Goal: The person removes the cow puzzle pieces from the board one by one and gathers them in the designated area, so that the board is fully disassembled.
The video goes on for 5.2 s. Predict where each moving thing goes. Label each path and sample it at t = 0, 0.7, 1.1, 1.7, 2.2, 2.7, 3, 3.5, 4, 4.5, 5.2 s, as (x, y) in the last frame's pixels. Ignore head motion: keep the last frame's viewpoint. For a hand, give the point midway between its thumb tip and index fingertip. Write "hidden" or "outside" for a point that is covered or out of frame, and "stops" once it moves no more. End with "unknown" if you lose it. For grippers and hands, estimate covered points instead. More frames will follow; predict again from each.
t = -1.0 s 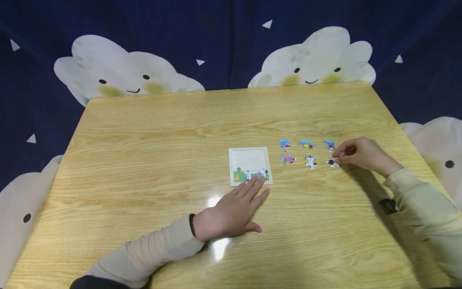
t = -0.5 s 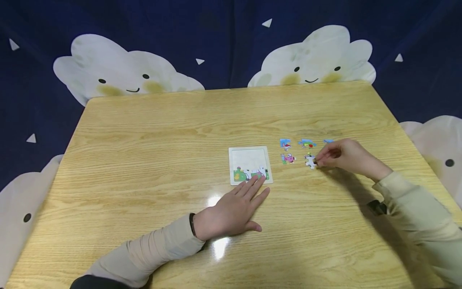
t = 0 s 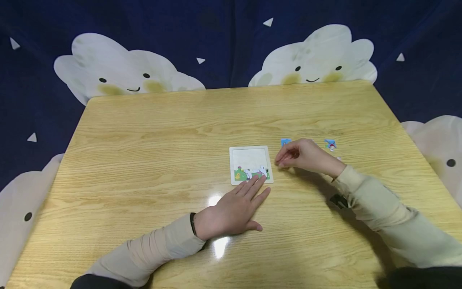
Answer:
green and yellow puzzle piece: (240, 174) (240, 174) (240, 174) (243, 171) (269, 166) (291, 173) (291, 175) (292, 176) hidden hidden hidden
right hand: (280, 164) (241, 164) (241, 165) (245, 167) (270, 161) (292, 169) (292, 170) (291, 169) (270, 165) (251, 168) (252, 171)

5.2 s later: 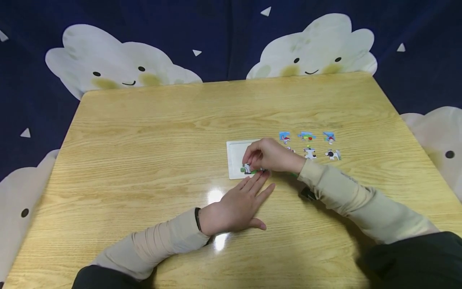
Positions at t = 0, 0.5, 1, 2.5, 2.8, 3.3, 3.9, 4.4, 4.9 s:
green puzzle piece with cow's front legs: (248, 169) (257, 165) (294, 167) (314, 175) stops
puzzle piece with cow's hind legs: (261, 166) (261, 166) (261, 166) (261, 166) (261, 166) (260, 166) (261, 164) (268, 163) (305, 163)
right hand: (250, 166) (259, 163) (295, 164) (290, 163) (267, 159) (261, 160) (263, 165) (269, 162) (304, 160)

